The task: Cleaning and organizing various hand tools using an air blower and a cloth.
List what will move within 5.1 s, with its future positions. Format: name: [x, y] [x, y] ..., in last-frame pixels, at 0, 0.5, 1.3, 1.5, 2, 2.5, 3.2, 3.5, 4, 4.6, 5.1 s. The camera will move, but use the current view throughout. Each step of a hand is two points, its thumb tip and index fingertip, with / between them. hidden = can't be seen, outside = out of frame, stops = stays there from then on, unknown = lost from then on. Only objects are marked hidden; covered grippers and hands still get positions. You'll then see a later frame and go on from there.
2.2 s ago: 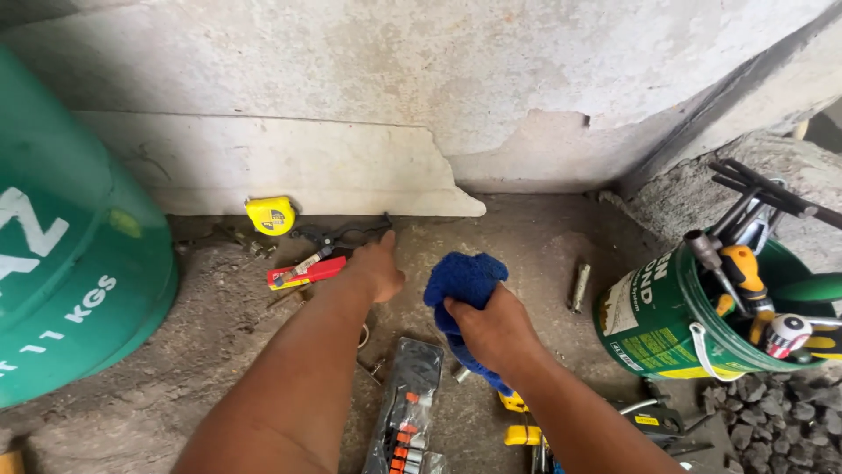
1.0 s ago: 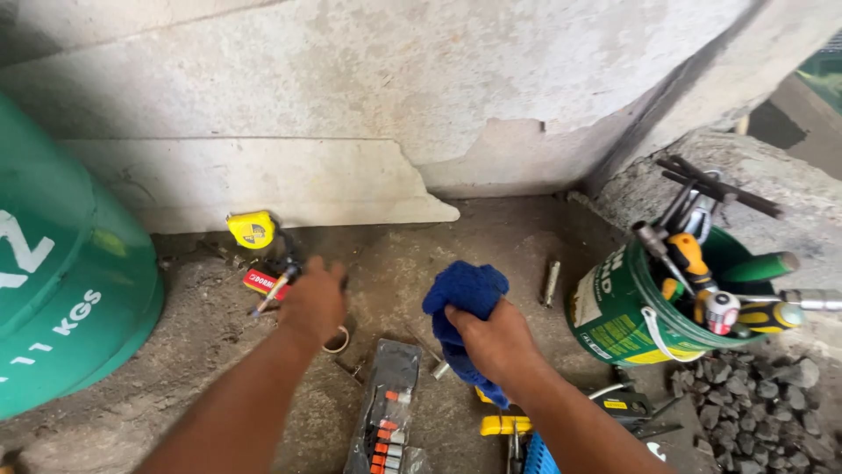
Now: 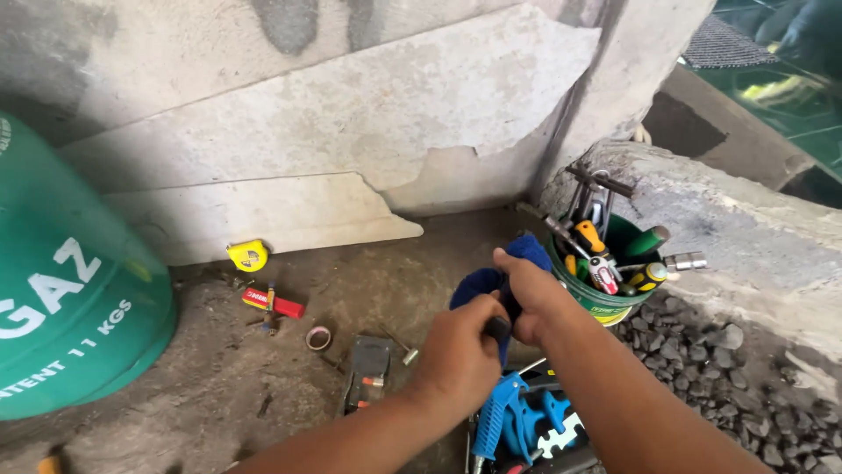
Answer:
blue cloth: [493, 279] [546, 282] [542, 259] [557, 281] [505, 310] [549, 261] [539, 242] [563, 231] [528, 253] [598, 228] [515, 258]
black curved-jaw pliers: [500, 316] [530, 335] [503, 268] [523, 293] [476, 278] [475, 280] [506, 338] [529, 329] [493, 358] [544, 340] [489, 359]
left hand: [486, 332]/[501, 317] [518, 324]/[515, 314] [509, 257]/[526, 276] [516, 255]/[526, 272] [469, 242]/[476, 263] [459, 241]/[485, 267] [479, 231]/[533, 297] [509, 241]/[561, 318] [528, 309]/[537, 326] [586, 318]/[573, 337] [532, 321]/[527, 313]
right hand: [500, 250]/[494, 276] [517, 299]/[515, 309] [530, 260]/[547, 265] [567, 249]/[549, 257] [501, 308]/[490, 295] [572, 224]/[549, 228] [546, 233]/[545, 243] [529, 246]/[547, 245] [501, 270]/[512, 263] [629, 185]/[572, 212] [493, 289]/[507, 263]

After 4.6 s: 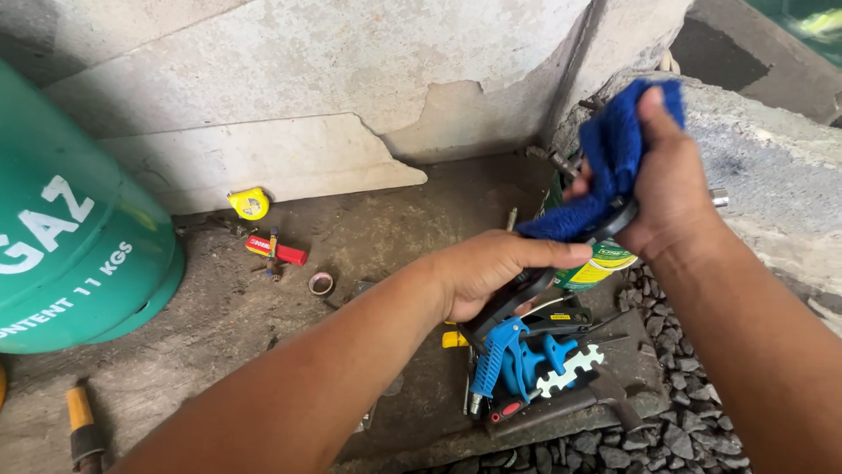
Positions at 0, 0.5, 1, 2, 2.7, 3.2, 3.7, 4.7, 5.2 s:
blue cloth: [612, 155] [516, 188] [567, 200] [543, 215] [502, 179] [536, 186] [483, 254] [515, 228] [547, 207]
black curved-jaw pliers: [542, 274] [486, 297] [506, 267] [494, 277] [468, 261] [485, 219] [436, 197] [499, 177] [509, 175]
left hand: [590, 249]/[576, 272] [533, 258]/[529, 250] [545, 261]/[535, 257] [533, 272]/[530, 267] [477, 205]/[490, 225] [476, 174]/[498, 195] [427, 162]/[459, 187] [489, 169]/[511, 191] [519, 172]/[527, 194]
right hand: [651, 100]/[583, 139] [489, 221]/[508, 197] [573, 143]/[552, 180] [522, 241]/[510, 216] [489, 196]/[514, 183] [558, 139]/[524, 153] [484, 247]/[470, 257] [506, 235]/[492, 225] [532, 236]/[521, 217]

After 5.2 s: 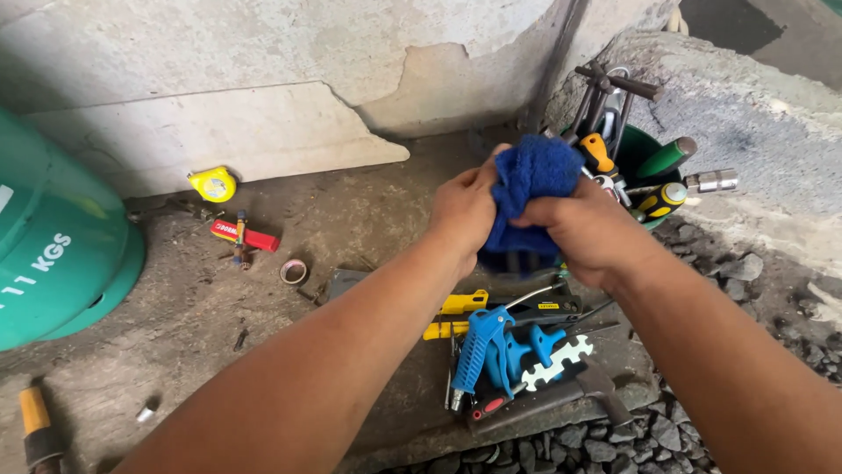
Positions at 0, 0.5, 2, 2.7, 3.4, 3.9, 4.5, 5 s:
blue cloth: [529, 188] [503, 196] [414, 151] [447, 108] [482, 99] [497, 98] [522, 123] [532, 177]
black curved-jaw pliers: [489, 151] hidden outside outside outside outside outside [471, 84]
left hand: [499, 149]/[510, 172] [477, 164]/[485, 183] [344, 57]/[369, 76] [382, 1]/[395, 20] outside/[416, 2] [399, 71]/[421, 71] [431, 75]/[457, 93] [473, 134]/[459, 154]
right hand: [512, 221]/[501, 199] [489, 227]/[491, 216] [393, 134]/[380, 133] [430, 98]/[412, 97] [469, 19]/[440, 74] [465, 117]/[463, 112] [517, 87]/[486, 120] [510, 202]/[508, 186]

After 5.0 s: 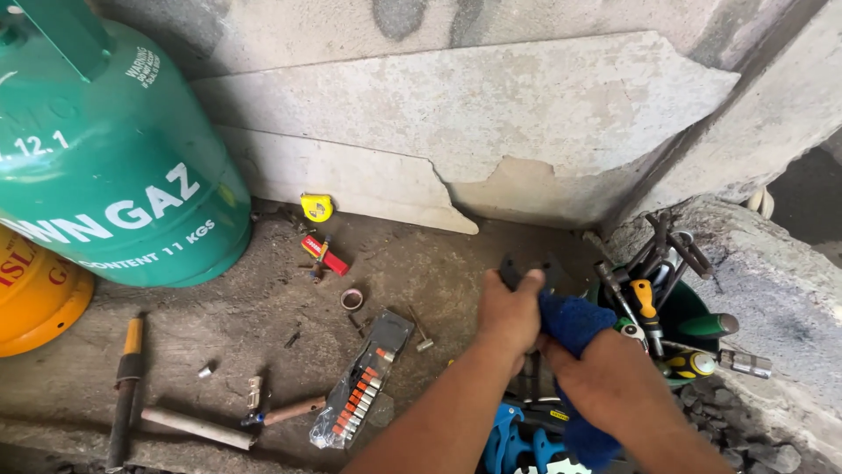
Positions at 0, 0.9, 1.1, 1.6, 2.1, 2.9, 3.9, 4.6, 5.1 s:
blue cloth: [575, 329] [516, 358] [498, 350] [488, 346] [488, 308] [513, 307] [521, 309] [397, 288] [304, 252]
black curved-jaw pliers: [530, 316] [480, 385] [416, 441] stops
small metal socket with thin rod handle: [422, 341] [422, 341] [422, 341] [411, 323] [430, 330] [471, 345] hidden hidden hidden
dark metal chain breaker tool: [289, 217] [289, 217] [289, 217] [289, 217] [289, 217] [289, 217] [289, 217] [289, 217] [270, 218]
left hand: [537, 275]/[521, 279] [482, 404]/[470, 386] [449, 370]/[440, 368] [429, 369]/[431, 351] [464, 326]/[469, 315] [474, 345]/[476, 335] [456, 419]/[460, 402] [344, 300]/[342, 300] [269, 222]/[251, 242]
right hand: [549, 344]/[553, 326] [489, 368]/[515, 378] [472, 359]/[491, 364] [462, 347]/[476, 348] [460, 305]/[454, 317] [498, 302]/[510, 309] [498, 314]/[511, 305] [379, 297]/[388, 291] [286, 260]/[293, 261]

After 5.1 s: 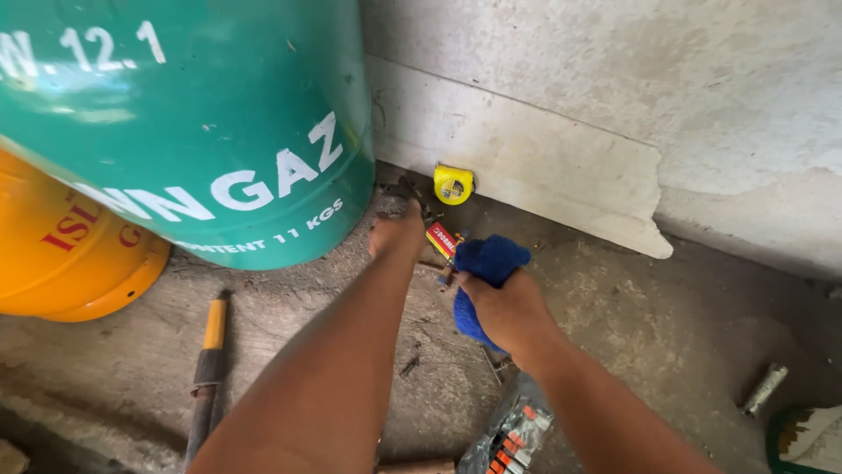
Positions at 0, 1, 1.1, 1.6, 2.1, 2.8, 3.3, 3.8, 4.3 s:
blue cloth: [487, 269] [630, 217] [697, 241] outside outside outside outside outside outside
dark metal chain breaker tool: [409, 192] [580, 241] [608, 249] [728, 314] [729, 469] outside outside outside outside
left hand: [415, 201]/[380, 221] [574, 224]/[564, 239] [644, 251]/[627, 265] [841, 351]/[779, 369] outside outside outside outside outside
right hand: [462, 277]/[463, 276] [598, 204]/[592, 212] [672, 222]/[668, 245] outside outside outside outside outside outside

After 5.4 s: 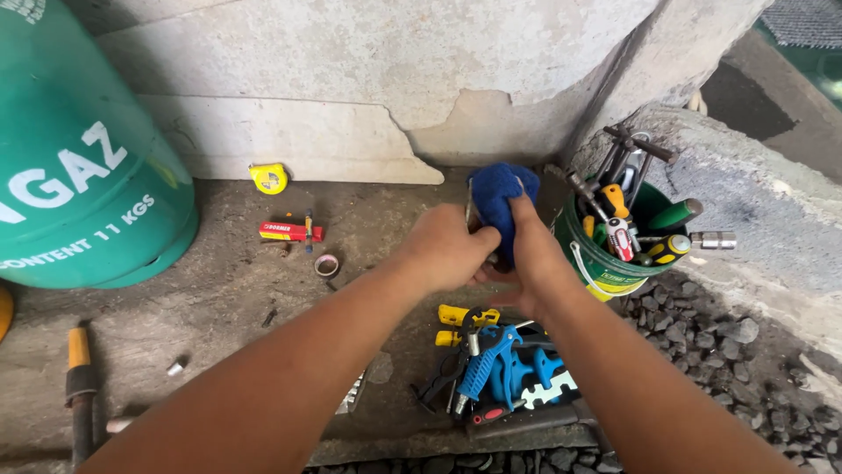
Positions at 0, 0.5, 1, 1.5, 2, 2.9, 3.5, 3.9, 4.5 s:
blue cloth: [500, 198] [510, 192] [517, 191] [512, 196] [519, 204] [523, 197] [570, 178] [533, 168] [497, 222]
dark metal chain breaker tool: [482, 250] [487, 265] [477, 242] [490, 256] [491, 265] [487, 271] [534, 249] [504, 244] [452, 180]
left hand: [499, 236]/[486, 257] [497, 239]/[504, 257] [483, 220]/[488, 242] [499, 237]/[495, 258] [501, 243]/[497, 261] [494, 248]/[487, 268] [543, 267]/[522, 259] [494, 209]/[498, 218] [440, 181]/[447, 184]
right hand: [517, 183]/[501, 206] [532, 188]/[512, 207] [513, 186]/[514, 188] [507, 188]/[501, 219] [503, 210]/[496, 215] [509, 201]/[505, 211] [550, 180]/[547, 182] [532, 172]/[516, 179] [491, 214]/[480, 207]

